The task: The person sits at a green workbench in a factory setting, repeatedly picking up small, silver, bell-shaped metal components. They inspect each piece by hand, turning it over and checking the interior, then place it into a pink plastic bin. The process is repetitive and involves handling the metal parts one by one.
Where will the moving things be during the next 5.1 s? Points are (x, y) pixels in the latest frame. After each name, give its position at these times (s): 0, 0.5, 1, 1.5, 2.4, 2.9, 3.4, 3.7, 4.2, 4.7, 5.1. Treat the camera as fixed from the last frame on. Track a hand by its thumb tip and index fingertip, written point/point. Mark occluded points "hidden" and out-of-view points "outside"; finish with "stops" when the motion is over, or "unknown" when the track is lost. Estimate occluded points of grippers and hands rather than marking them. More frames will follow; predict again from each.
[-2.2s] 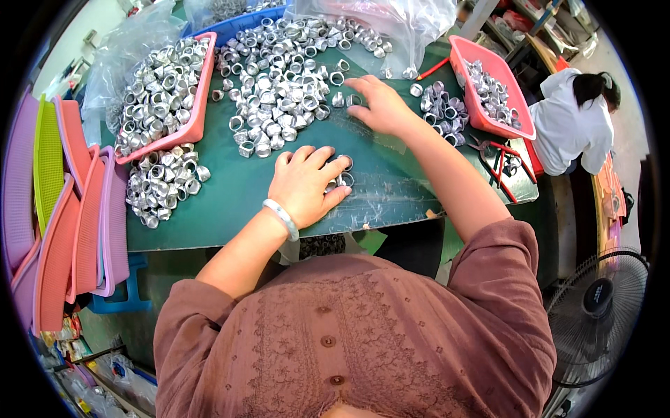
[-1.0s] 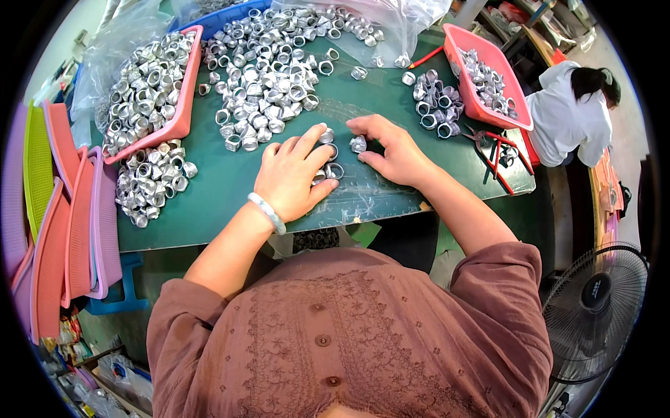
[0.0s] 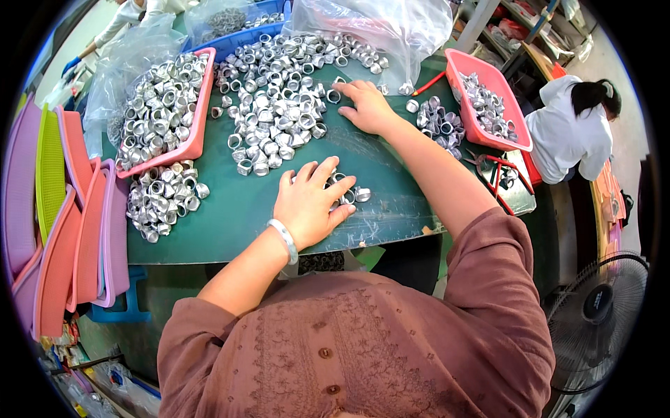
pair of silver metal rings: (336, 91) (360, 129) (359, 132) (374, 135) hidden hidden hidden hidden hidden hidden hidden
handful of silver rings: (341, 188) (341, 188) (341, 188) (341, 188) (321, 202) (312, 199) (306, 190) (303, 185) (301, 299) hidden hidden
handful of silver rings: hidden hidden hidden hidden (338, 195) (327, 189) (338, 181) (344, 176) (343, 268) hidden hidden
right hand: (342, 111)/(336, 87) (351, 139)/(347, 115) (363, 138)/(354, 122) (380, 125)/(361, 116) (335, 224)/(320, 165) (331, 197)/(325, 176) (325, 189)/(330, 172) (338, 180)/(345, 166) (331, 278)/(333, 273) (326, 251)/(335, 240) (352, 290)/(335, 280)

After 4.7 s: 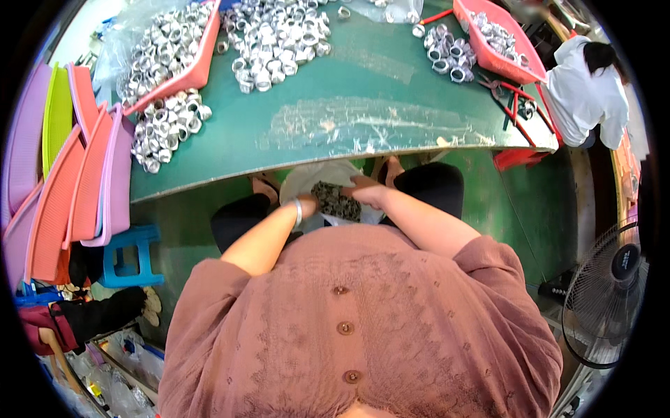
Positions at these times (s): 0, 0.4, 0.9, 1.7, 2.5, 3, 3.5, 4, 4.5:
silver metal ring: hidden hidden hidden (341, 87) (370, 102) (376, 90) (363, 105) stops
silver metal ring: hidden hidden hidden (281, 110) (319, 105) (345, 104) (333, 115) (322, 114) hidden
left hand: (315, 205)/(314, 203) (317, 216)/(322, 210) (282, 79)/(274, 56) (277, 136)/(264, 94) (331, 108)/(340, 81) (341, 115)/(340, 106) (331, 121)/(329, 109) (313, 117)/(316, 101) (336, 102)/(325, 87)
right hand: (336, 189)/(346, 181) (360, 214)/(342, 204) (292, 69)/(279, 45) (363, 112)/(347, 89) (381, 113)/(375, 99) (386, 95)/(375, 91) (371, 110)/(373, 103) (366, 119)/(358, 101) (355, 94)/(348, 81)

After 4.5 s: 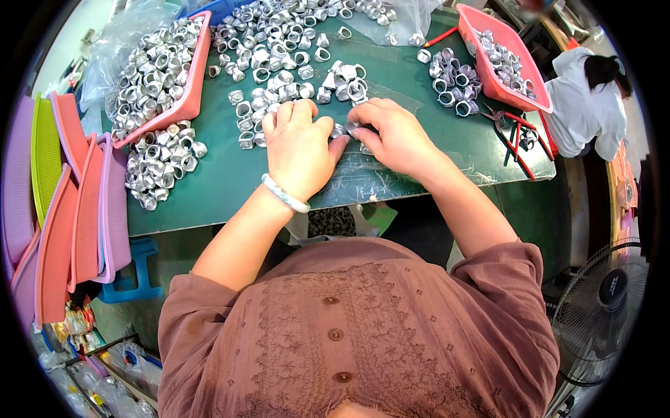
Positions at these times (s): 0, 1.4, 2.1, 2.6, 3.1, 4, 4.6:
silver metal ring: hidden (323, 154) (326, 157) (332, 190) stops
silver metal ring: (353, 129) (362, 141) (370, 153) (357, 152) (344, 150) hidden hidden
left hand: (340, 141)/(329, 125) (322, 168)/(311, 141) (327, 169)/(318, 151) (316, 170)/(311, 140) (245, 172)/(249, 149) (273, 164)/(269, 159) (278, 162)/(273, 163)
right hand: (359, 132)/(353, 117) (361, 152)/(362, 129) (379, 163)/(364, 118) (357, 176)/(339, 134) (354, 178)/(338, 110) (308, 132)/(314, 125) (308, 162)/(305, 142)

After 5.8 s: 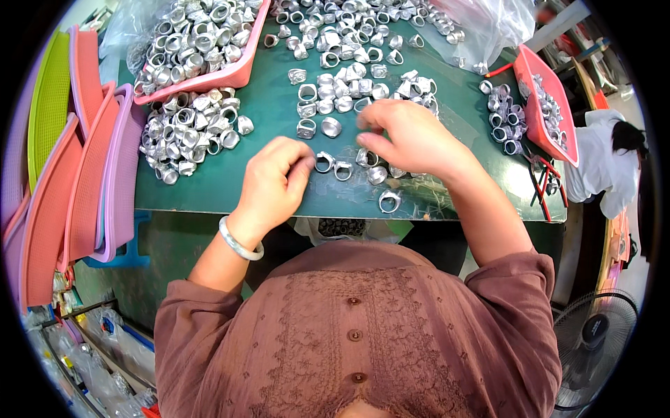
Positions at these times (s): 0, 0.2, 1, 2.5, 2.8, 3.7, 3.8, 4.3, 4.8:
silver metal ring: (306, 129) (307, 128) (302, 142) hidden hidden hidden hidden hidden hidden
handful of silver rings: hidden hidden hidden (341, 153) (347, 157) (349, 160) (347, 157) (341, 153) (357, 240)
handful of silver rings: hidden hidden hidden (369, 179) (360, 165) (401, 178) (407, 216) hidden hidden
left hand: (305, 161)/(307, 155) (295, 142)/(301, 121) (298, 157)/(298, 137) (338, 168)/(327, 114) (353, 174)/(347, 114) (355, 162)/(348, 151) (352, 160)/(345, 150) (349, 156)/(341, 145) (375, 227)/(370, 230)
right hand: (363, 141)/(371, 134) (333, 126)/(345, 123) (347, 122)/(360, 127) (352, 206)/(351, 134) (350, 172)/(347, 132) (384, 192)/(389, 172) (384, 234)/(388, 215) (350, 202)/(356, 195) (353, 244)/(350, 231)

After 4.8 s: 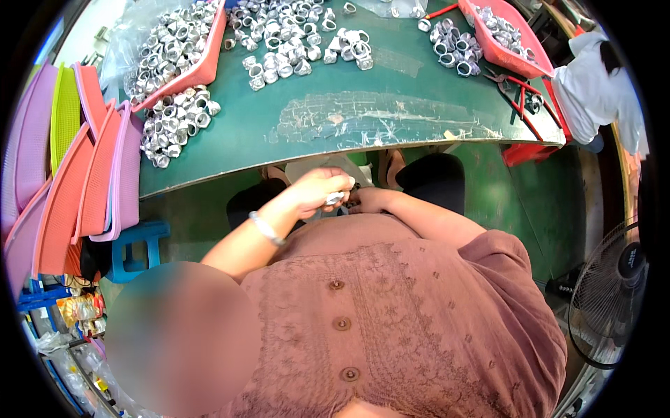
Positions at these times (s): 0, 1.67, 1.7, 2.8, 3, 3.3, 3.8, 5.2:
silver metal ring: hidden (349, 80) (349, 80) (376, 87) (375, 84) (382, 81) (390, 93) (390, 93)
silver metal ring: hidden hidden hidden (369, 68) (369, 68) (371, 78) (377, 110) (377, 110)
silver metal ring: hidden hidden hidden (340, 88) (340, 88) (340, 88) (340, 89) (364, 104)
left hand: (350, 179)/(347, 185) (304, 109)/(305, 65) (305, 111)/(306, 68) (321, 125)/(319, 103) (323, 124)/(323, 103) (322, 125)/(322, 104) (331, 115)/(329, 90) (342, 81)/(339, 65)
right hand: (348, 215)/(347, 204) (359, 93)/(330, 65) (360, 97)/(330, 69) (377, 95)/(382, 73) (368, 89)/(377, 59) (371, 91)/(375, 72) (370, 78)/(364, 61) (377, 86)/(371, 81)

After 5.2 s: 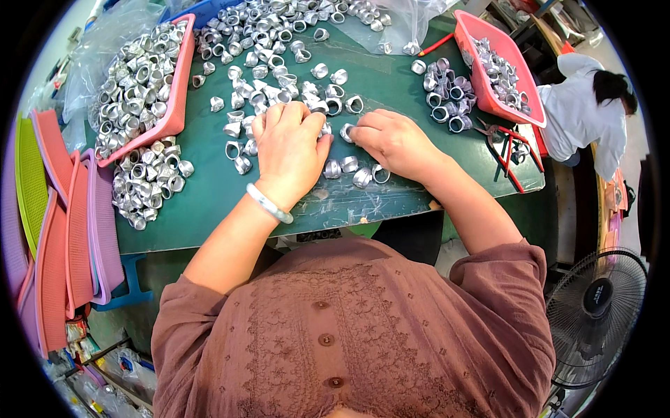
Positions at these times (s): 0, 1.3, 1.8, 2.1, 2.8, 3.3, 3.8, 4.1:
silver metal ring: (355, 104) (355, 105) (353, 148) (353, 148) (353, 148) (353, 148) hidden hidden
silver metal ring: (333, 107) (333, 107) (333, 107) (346, 128) (365, 125) (365, 123) (364, 140) (364, 140)
silver metal ring: hidden hidden hidden hidden (342, 119) (338, 121) (343, 136) (345, 139)
left hand: (325, 139)/(322, 121) (364, 172)/(362, 138) (329, 147)/(328, 119) (334, 142)/(333, 108) (339, 130)/(339, 111) (332, 125)/(331, 121) (348, 147)/(340, 139) (340, 145)/(336, 131)
right hand: (363, 145)/(356, 139) (357, 118)/(348, 100) (343, 117)/(338, 101) (354, 125)/(350, 117) (371, 137)/(359, 112) (371, 134)/(356, 117) (354, 106)/(342, 90) (339, 107)/(327, 99)

